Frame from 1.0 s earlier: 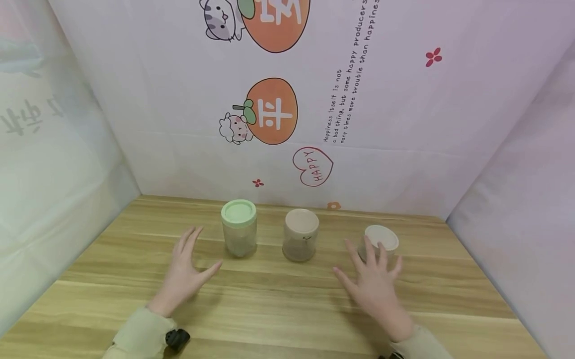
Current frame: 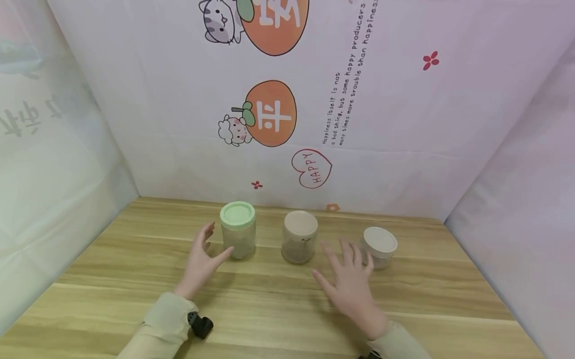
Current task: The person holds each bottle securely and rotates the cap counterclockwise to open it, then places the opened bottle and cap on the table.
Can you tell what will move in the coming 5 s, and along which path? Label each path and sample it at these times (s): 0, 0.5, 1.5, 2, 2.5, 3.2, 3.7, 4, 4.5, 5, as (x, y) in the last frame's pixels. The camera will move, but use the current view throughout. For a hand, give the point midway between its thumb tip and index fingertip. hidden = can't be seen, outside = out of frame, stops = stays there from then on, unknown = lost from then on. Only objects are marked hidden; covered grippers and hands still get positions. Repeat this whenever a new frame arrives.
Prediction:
tall clear jar: (239, 238) (239, 238) (240, 238) (239, 239) (238, 244) (242, 254) (248, 264) (252, 268) (256, 271) (259, 273)
light green lid: (237, 214) (237, 214) (237, 215) (237, 216) (236, 221) (240, 231) (247, 241) (253, 246) (260, 249) (263, 251)
left hand: (229, 235) (236, 231) (239, 229) (240, 229) (239, 234) (243, 244) (249, 254) (255, 257) (262, 260) (267, 260)
right hand: (324, 257) (315, 251) (291, 231) (285, 225) (276, 222) (269, 228) (261, 240) (254, 248) (251, 252) (253, 254)

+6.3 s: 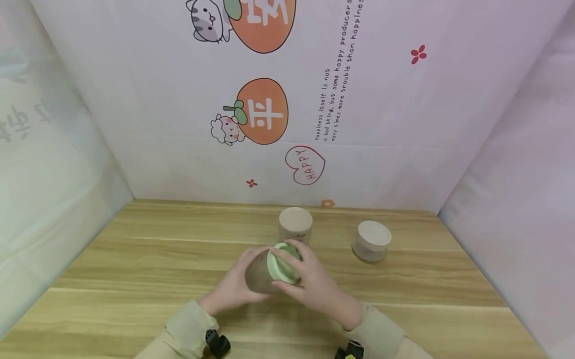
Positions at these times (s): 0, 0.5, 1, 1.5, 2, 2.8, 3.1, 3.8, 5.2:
light green lid: (284, 263) (288, 269) (289, 272) (289, 274) (285, 274) (284, 274) (284, 274) (285, 272) (288, 276)
left hand: (279, 272) (276, 277) (275, 280) stops
right hand: (277, 267) (282, 267) (285, 271) (284, 272) (281, 276) (281, 282) (281, 285) (284, 266) (284, 268)

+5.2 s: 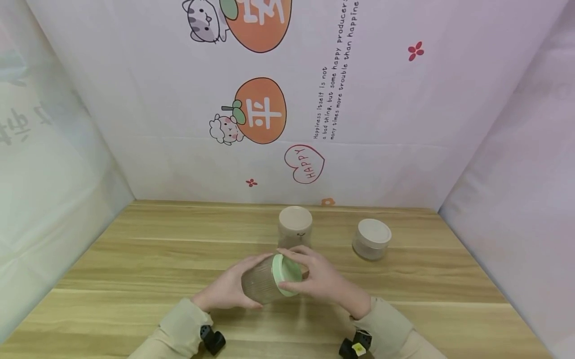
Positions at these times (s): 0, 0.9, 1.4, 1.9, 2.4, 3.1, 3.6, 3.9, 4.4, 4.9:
right hand: (284, 267) (288, 280) (290, 287) (289, 290) (284, 270) (286, 263) (287, 268) (287, 272) (287, 275) (288, 279)

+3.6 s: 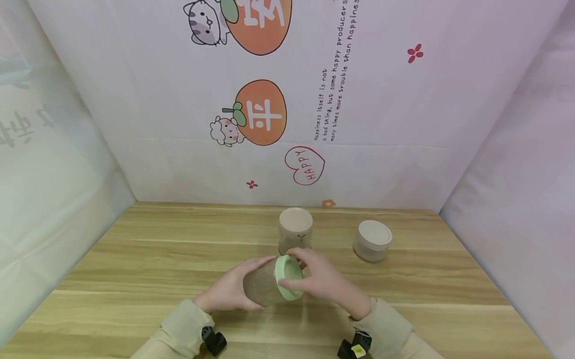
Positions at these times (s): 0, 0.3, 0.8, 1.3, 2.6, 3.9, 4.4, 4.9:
right hand: (287, 269) (287, 273) (288, 276) (288, 280) (293, 291) (295, 266) (292, 268) (293, 272)

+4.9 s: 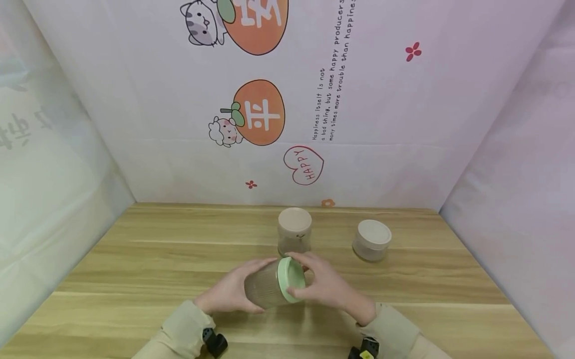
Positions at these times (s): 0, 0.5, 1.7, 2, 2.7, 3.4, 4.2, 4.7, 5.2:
right hand: (292, 272) (292, 277) (293, 282) (294, 283) (294, 285) (293, 264) (287, 270) stops

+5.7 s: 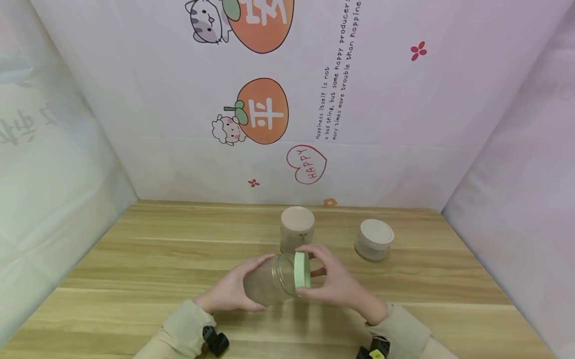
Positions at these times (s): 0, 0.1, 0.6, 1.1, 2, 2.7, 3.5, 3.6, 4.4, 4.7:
tall clear jar: (270, 278) (269, 278) (262, 271) (244, 256) (176, 252) (167, 253) (165, 252) (166, 252) (188, 244) (211, 240)
light green lid: (302, 272) (302, 273) (308, 277) (305, 281) (256, 292) (237, 294) (224, 291) (222, 291) stops
left hand: (275, 282) (274, 281) (264, 271) (246, 260) (179, 253) (168, 253) (165, 253) (166, 252) (188, 243) (212, 240)
right hand: (301, 270) (302, 272) (306, 274) (305, 279) (262, 297) (243, 294) (231, 295) (229, 296) (239, 280) (261, 274)

